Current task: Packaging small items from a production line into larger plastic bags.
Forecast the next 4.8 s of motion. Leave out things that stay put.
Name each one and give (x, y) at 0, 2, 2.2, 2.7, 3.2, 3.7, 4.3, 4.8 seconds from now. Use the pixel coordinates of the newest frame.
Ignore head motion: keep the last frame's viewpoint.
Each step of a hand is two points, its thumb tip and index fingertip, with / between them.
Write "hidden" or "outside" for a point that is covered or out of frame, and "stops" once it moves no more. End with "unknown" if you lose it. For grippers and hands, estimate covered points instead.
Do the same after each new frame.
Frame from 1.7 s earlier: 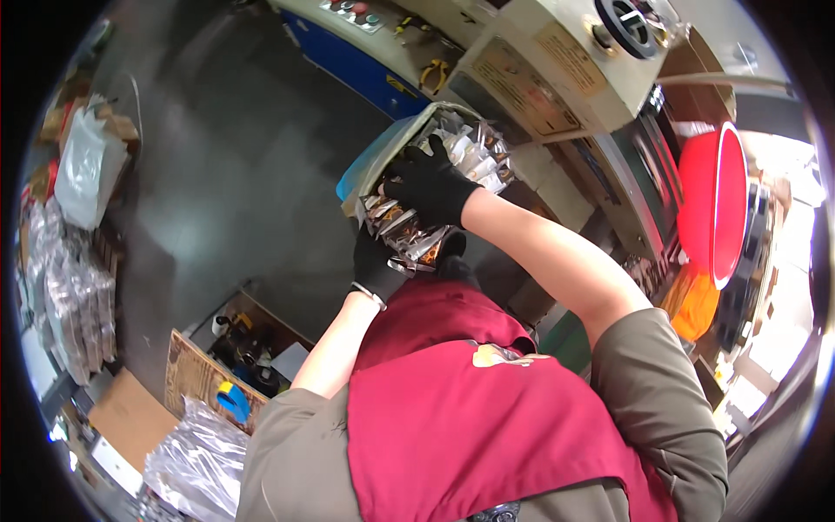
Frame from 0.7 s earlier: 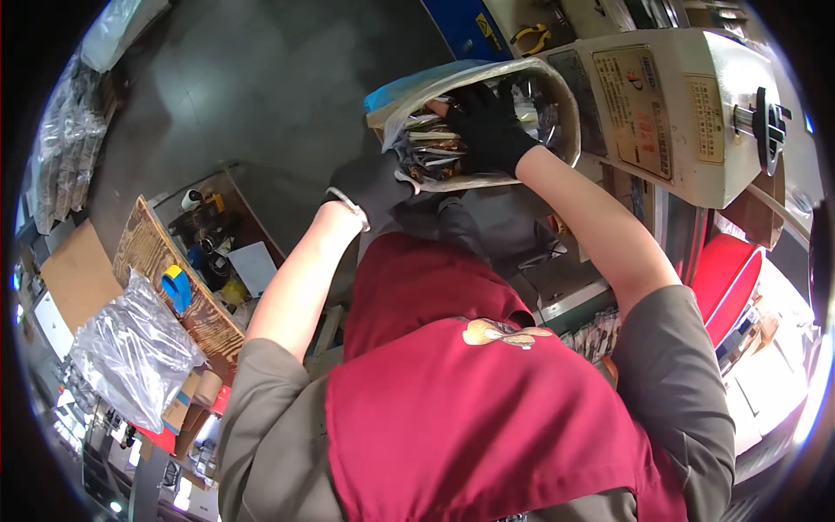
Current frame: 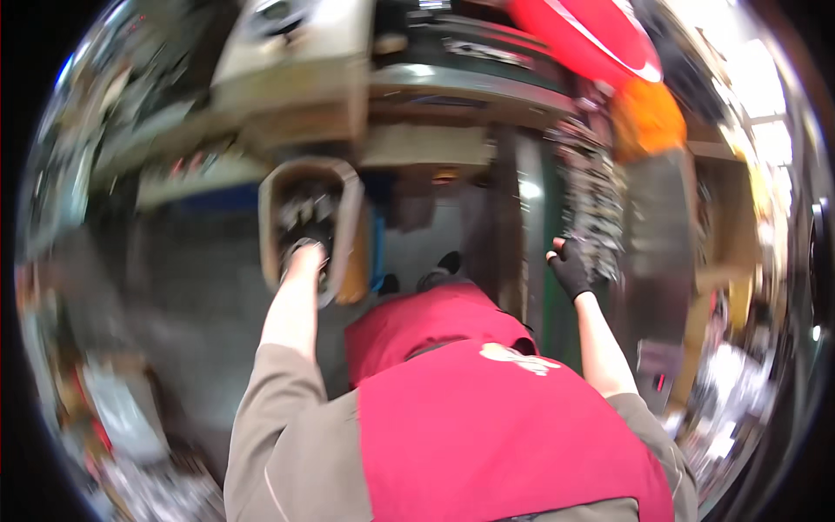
bundle of wrapped cutlery packets: (594, 209) (589, 230) (595, 233) (629, 242) (578, 230) (335, 174) (291, 197) (302, 189)
left hand: (334, 224)/(324, 195) (553, 162)/(553, 156) (575, 232)/(567, 227) (612, 231)/(599, 238) (560, 200)/(554, 216) (306, 120)/(327, 145) (284, 204)/(270, 191) (315, 204)/(277, 187)
right hand: (548, 256)/(554, 243) (581, 295)/(575, 304) (579, 243)/(575, 243) (621, 254)/(609, 249) (582, 210)/(570, 207) (334, 138)/(338, 127) (297, 176)/(326, 164) (320, 193)/(314, 209)

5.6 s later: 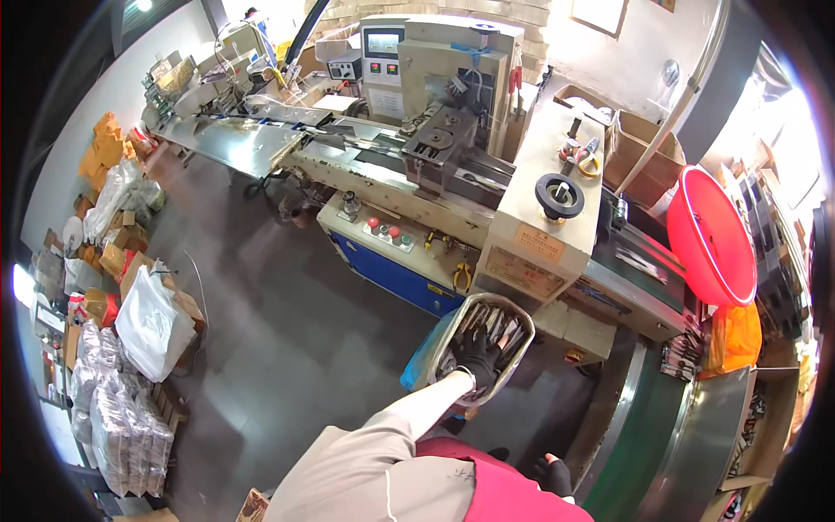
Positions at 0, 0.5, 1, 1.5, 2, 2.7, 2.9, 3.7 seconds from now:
left hand: (498, 367)/(507, 333) (351, 470)/(347, 464) (286, 400)/(285, 399) (233, 354)/(236, 360) (228, 271)/(234, 272) (263, 191)/(267, 192) (305, 148)/(309, 147) (365, 146)/(367, 142)
right hand: (552, 458)/(544, 456) (468, 439)/(466, 431) (362, 375)/(366, 371) (321, 202)/(327, 195) (373, 74)/(383, 63) (316, 147)/(317, 143) (318, 181)/(320, 180) (317, 336)/(317, 342)

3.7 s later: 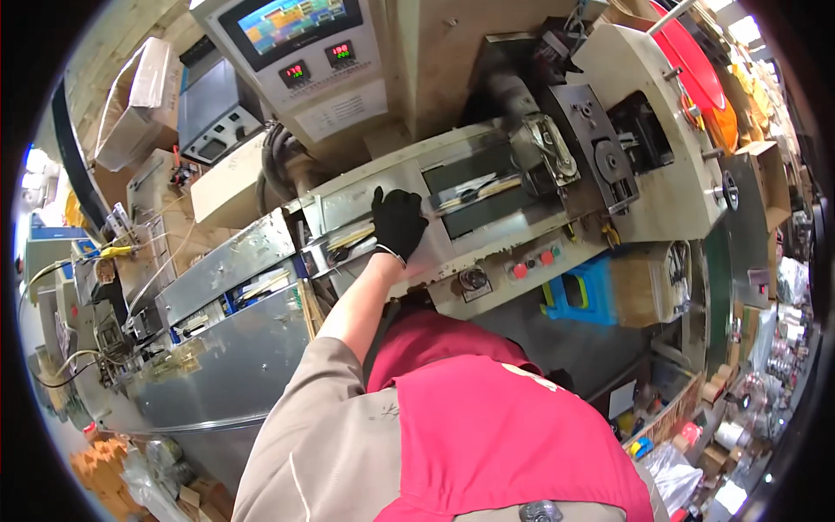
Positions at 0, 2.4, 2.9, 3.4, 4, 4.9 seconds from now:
left hand: (427, 214)/(419, 206) (658, 334)/(656, 328) (654, 264)/(650, 257) (692, 204)/(689, 190) (720, 242)/(716, 227) (729, 247)/(721, 246)
right hand: (542, 383)/(544, 385) (619, 411)/(611, 412) (672, 354)/(670, 355) (717, 296)/(718, 306) (721, 242)/(714, 242) (717, 249)/(708, 251)

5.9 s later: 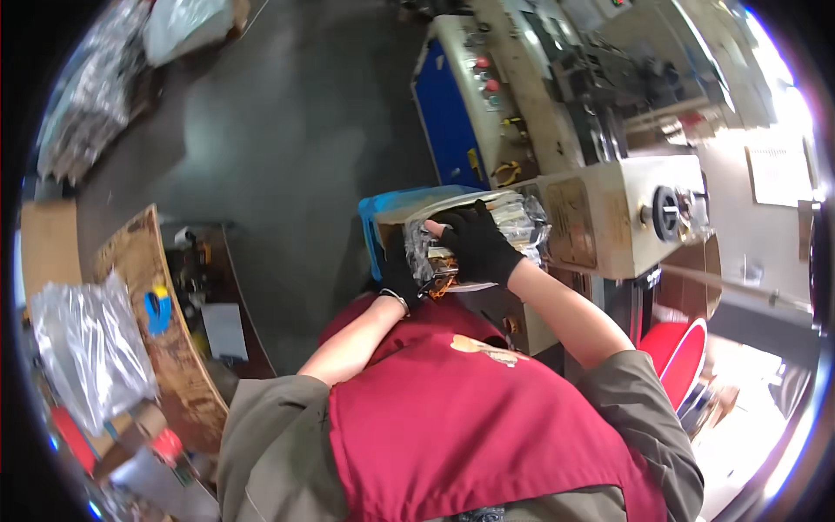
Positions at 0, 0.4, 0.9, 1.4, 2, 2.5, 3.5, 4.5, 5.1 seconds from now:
clear plastic bag of cutlery packets: (472, 244) (472, 244) (480, 246) (475, 254) (174, 419) (171, 437) (170, 404) stops
blue tape dispenser: (158, 309) (158, 309) (158, 309) (158, 309) (158, 309) (158, 309) (138, 349) (164, 364) (150, 296)
left hand: (424, 248)/(411, 228) (419, 259)/(417, 251) (479, 204)/(479, 169) (438, 211)/(434, 214) (177, 455)/(198, 461) (159, 439)/(159, 440) (187, 402)/(179, 400) (186, 399)/(178, 394) (184, 436)/(179, 430)
right hand: (452, 265)/(432, 222) (451, 257)/(435, 219) (456, 248)/(451, 226) (489, 287)/(485, 284) (166, 368)/(177, 367) (158, 426)/(161, 425) (147, 352)/(137, 338) (179, 366)/(175, 362) (175, 364)/(162, 364)

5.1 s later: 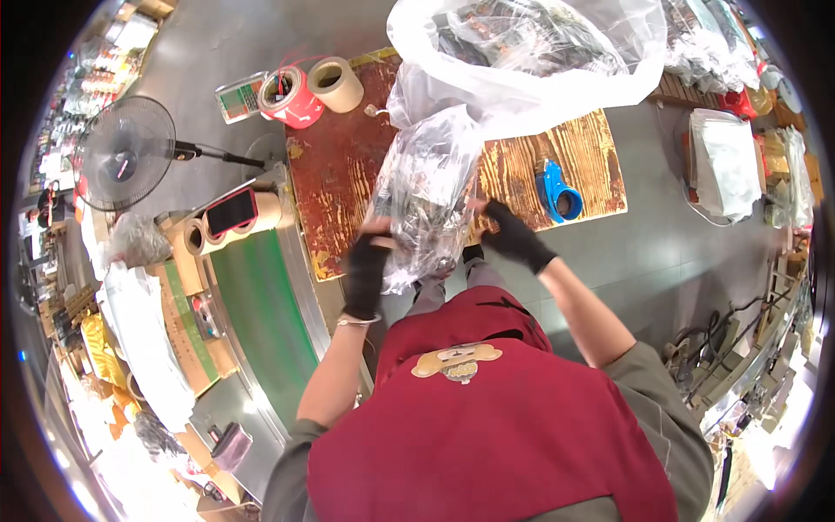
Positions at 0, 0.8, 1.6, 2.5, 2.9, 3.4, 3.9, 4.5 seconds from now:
clear plastic bag of cutlery packets: (428, 198) (742, 219) outside outside outside outside (432, 30) (546, 4)
large translucent plastic sack: (522, 59) (525, 39) (482, 32) (482, 26) (493, 9) (468, 53) (487, 72) (470, 44)
left hand: (382, 245)/(389, 233) (395, 22)/(376, 19) outside outside outside outside (371, 65)/(389, 57) (549, 15)/(539, 1)
right hand: (484, 235)/(480, 200) (726, 281)/(724, 266) outside (398, 10)/outside (393, 29)/(393, 7) (463, 21)/(450, 9) (472, 22)/outside (534, 13)/outside

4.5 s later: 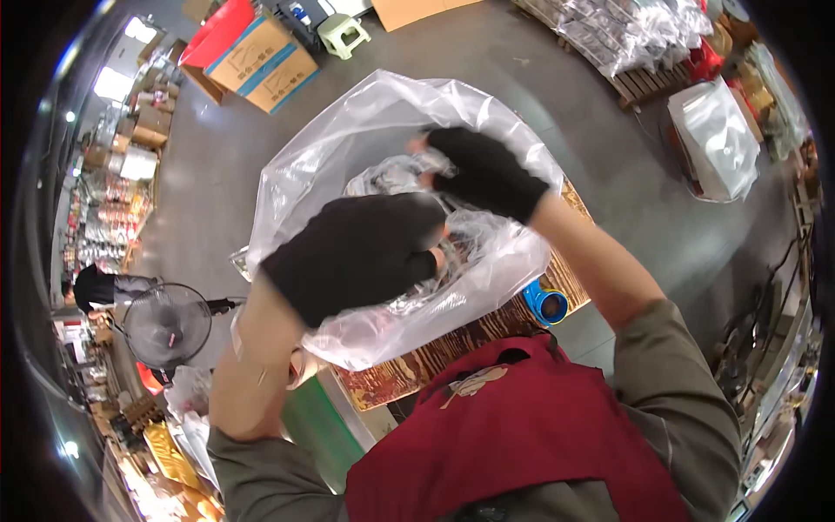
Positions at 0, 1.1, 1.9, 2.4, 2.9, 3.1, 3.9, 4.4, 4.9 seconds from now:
large translucent plastic sack: (404, 222) (377, 177) (434, 192) (442, 189) (442, 189) (442, 189) (442, 189) hidden hidden
empty clear plastic bag: hidden hidden hidden hidden hidden hidden (215, 474) outside outside
left hand: (425, 255)/(420, 219) (446, 211)/(433, 203) (395, 252)/(398, 210) (342, 506)/(343, 507) outside (263, 505)/(264, 507) (226, 485)/(219, 490) outside outside
right hand: (442, 180)/(433, 128) (515, 164)/(542, 131) (561, 179)/(555, 176) (368, 411)/(365, 408) (362, 470)/(362, 465) (331, 458)/(329, 453) (328, 437)/(326, 432) outside outside

